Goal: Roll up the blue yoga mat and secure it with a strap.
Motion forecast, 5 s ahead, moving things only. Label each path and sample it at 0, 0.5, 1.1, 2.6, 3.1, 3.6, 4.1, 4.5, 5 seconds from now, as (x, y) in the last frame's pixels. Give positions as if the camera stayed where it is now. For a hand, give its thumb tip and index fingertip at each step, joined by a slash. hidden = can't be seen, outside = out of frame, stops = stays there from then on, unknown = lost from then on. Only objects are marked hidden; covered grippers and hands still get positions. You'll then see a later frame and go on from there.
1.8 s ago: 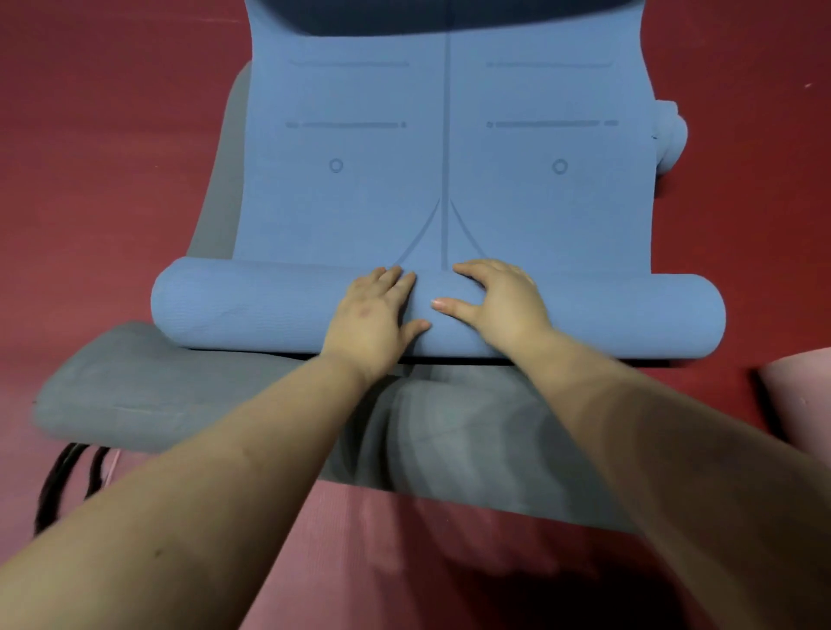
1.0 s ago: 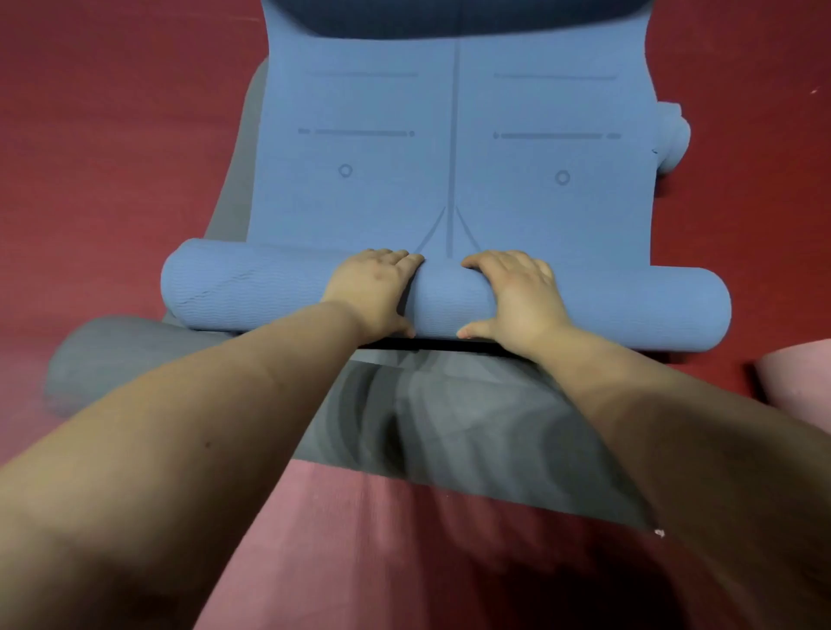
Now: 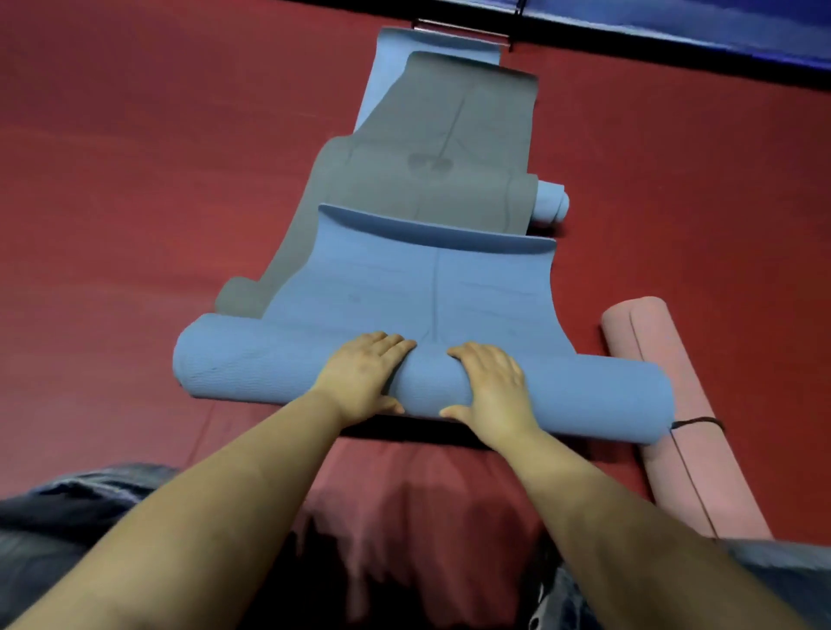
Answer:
blue yoga mat: (426, 377) (411, 419) (415, 398) (420, 327) (423, 305) (423, 289) (428, 273) (425, 271) (430, 258)
left hand: (395, 422)/(400, 348) (379, 475)/(387, 410) (407, 418)/(400, 387) (415, 308)/(403, 297) (418, 286)/(406, 273) (418, 272)/(409, 257) (417, 267)/(407, 246) (412, 291)/(411, 245) (412, 283)/(408, 225)
right hand: (440, 419)/(451, 357) (422, 468)/(434, 412) (416, 402)/(430, 383) (426, 322)/(444, 312) (424, 305)/(440, 284) (429, 287)/(441, 269) (429, 271)/(438, 250) (432, 292)/(440, 247) (438, 280)/(445, 226)

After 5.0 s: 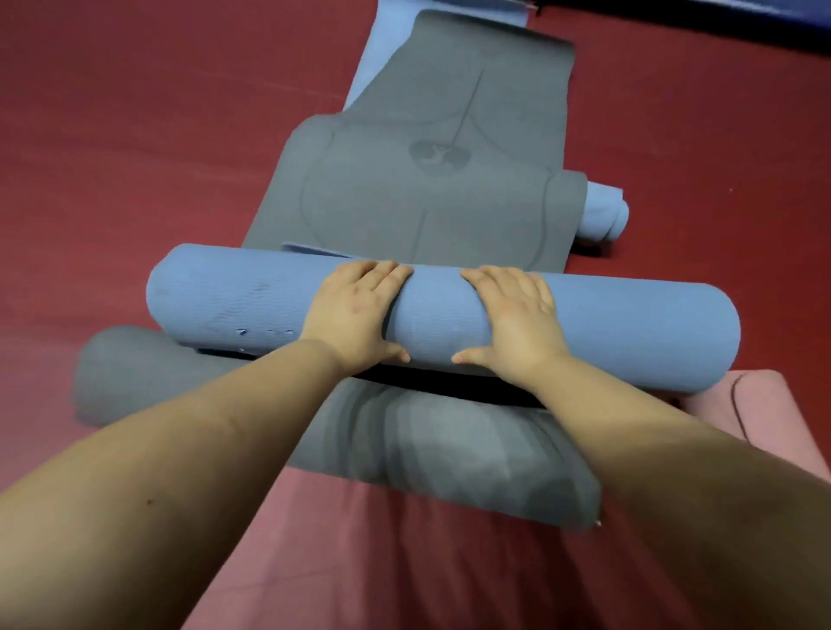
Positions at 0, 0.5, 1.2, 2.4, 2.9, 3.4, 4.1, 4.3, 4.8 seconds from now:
blue yoga mat: (439, 316) (436, 583) outside (412, 523) (425, 469) (429, 432) (430, 393) (431, 390) (387, 286)
left hand: (408, 357)/(405, 260) outside/(371, 533) outside/(371, 532) (410, 506)/(390, 483) (427, 448)/(411, 403) (429, 454)/(413, 371) (401, 416)/(362, 404) (360, 390)/(374, 439) (381, 300)/(376, 308)
right hand: (451, 352)/(464, 263) outside/(496, 520) outside/(431, 596) (425, 521)/(451, 492) (429, 455)/(444, 443) (437, 389)/(446, 385) (446, 345)/(450, 347) (424, 355)/(448, 336) (438, 358)/(475, 282)

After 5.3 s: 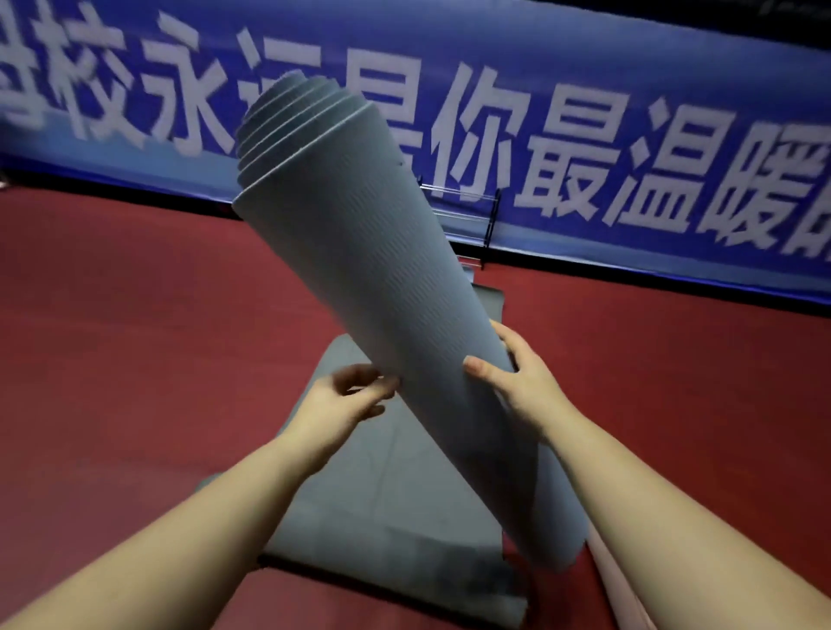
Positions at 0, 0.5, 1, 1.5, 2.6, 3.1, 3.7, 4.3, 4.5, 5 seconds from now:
blue yoga mat: (422, 331) (388, 465) (392, 513) (376, 514) (353, 527) (357, 533) (376, 499) (370, 506) (318, 509) (293, 509)
left hand: (404, 381)/(394, 376) (388, 498)/(361, 415) (416, 528)/(359, 425) (406, 542)/(336, 431) (406, 557)/(300, 405) (404, 542)/(314, 401) (407, 469)/(338, 377) (274, 452)/(278, 438) (224, 471)/(233, 464) (206, 548)/(220, 540)
right hand: (455, 365)/(473, 323) (440, 423)/(424, 403) (443, 443)/(419, 435) (419, 194)/(419, 193) (286, 349)/(341, 298) (308, 315)/(345, 310) (315, 425)/(469, 354) (294, 450)/(338, 364) (245, 468)/(275, 390) (231, 481)/(254, 423)

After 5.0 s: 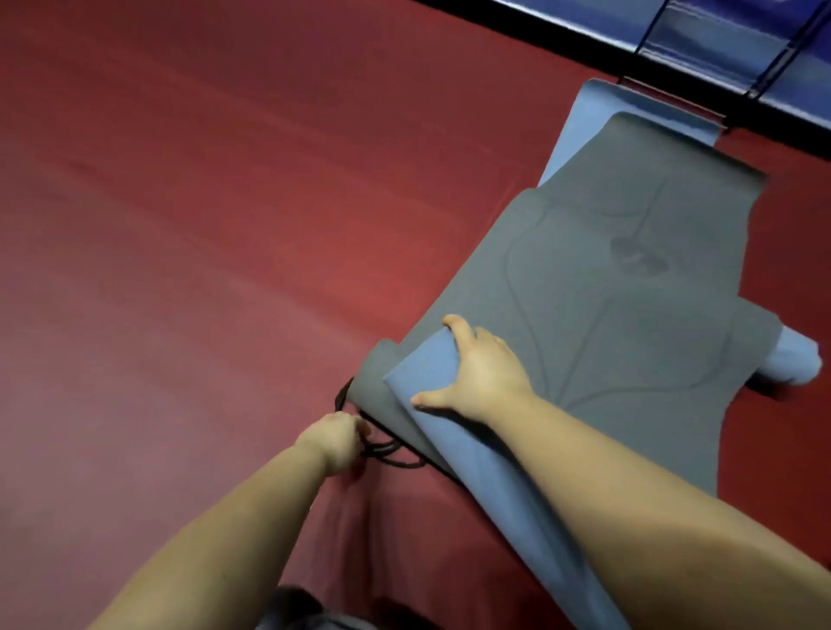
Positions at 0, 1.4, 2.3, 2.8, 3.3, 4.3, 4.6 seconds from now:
black elastic strap: (353, 422) outside hidden hidden hidden hidden hidden
left hand: (357, 441)/(371, 431) outside unknown

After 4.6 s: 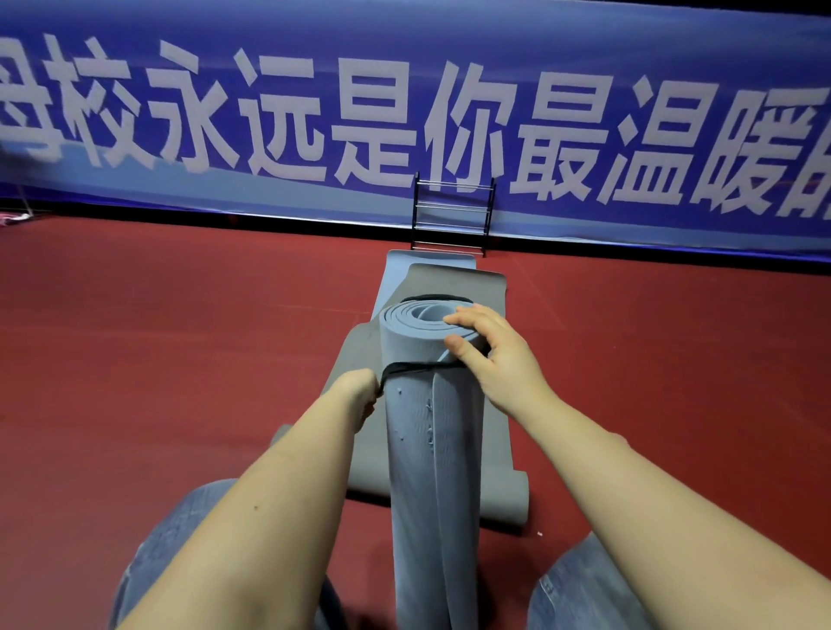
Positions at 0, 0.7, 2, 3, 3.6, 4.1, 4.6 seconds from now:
blue yoga mat: (434, 461) (442, 446) (442, 455) (426, 443) (422, 448) (427, 439) (431, 433)
black elastic strap: (421, 366) (450, 362) (446, 373) (428, 421) (426, 449) (427, 455) (432, 436)
left hand: (371, 390)/(372, 390) (436, 352)/(428, 317) (400, 352)/(393, 364) (390, 399)/(390, 426) (379, 382)/(384, 420) (386, 388)/(385, 404) (391, 405)/(393, 413)
right hand: (448, 336)/(443, 322) (469, 315)/(452, 307) (493, 340)/(501, 350) (470, 424)/(464, 416) (470, 389)/(461, 415) (470, 406)/(470, 419) (474, 410)/(473, 417)

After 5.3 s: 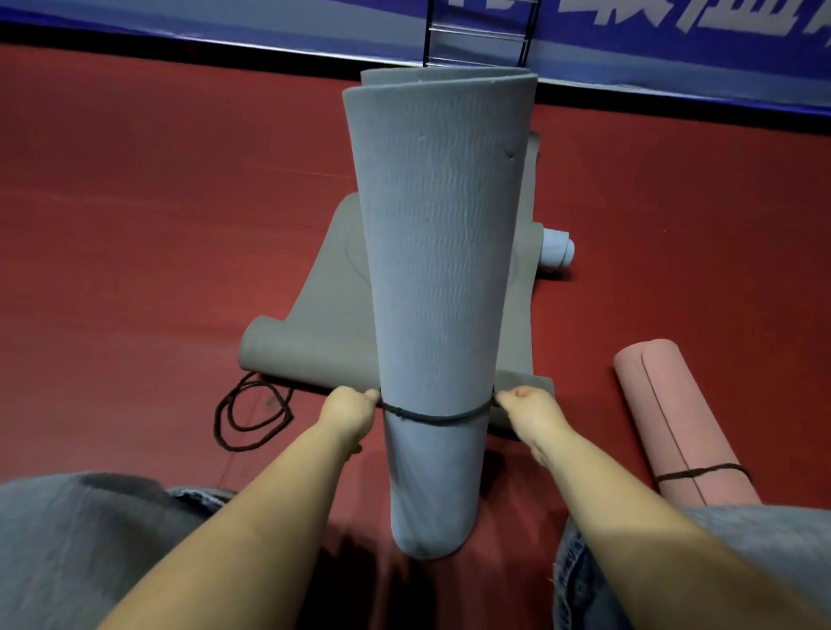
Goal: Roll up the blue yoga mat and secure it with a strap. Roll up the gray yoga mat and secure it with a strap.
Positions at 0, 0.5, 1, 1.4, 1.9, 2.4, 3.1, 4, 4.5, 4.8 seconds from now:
blue yoga mat: (438, 357) (431, 364) (422, 355) (412, 350) (409, 350) (414, 357) (657, 182) (665, 467) (643, 466) (625, 451)
black elastic strap: (438, 420) (431, 418) (415, 426) (410, 415) (407, 424) (412, 428) (615, 485) stops
left hand: (374, 395)/(379, 410) (382, 379)/(390, 404) (359, 379)/(366, 380) (357, 380)/(362, 386) (353, 389)/(361, 388) (363, 339)/(373, 354) (562, 155)/(582, 222) (654, 481)/(630, 463) (605, 467)/(600, 459) (475, 370)/(471, 363)
right hand: (494, 394)/(498, 403) (489, 396)/(488, 394) (469, 371)/(463, 384) (463, 373)/(453, 378) (455, 393)/(449, 391) (456, 378)/(454, 369) (670, 147)/(654, 178) (647, 474)/(667, 459) (637, 454)/(660, 433) (547, 366)/(555, 350)

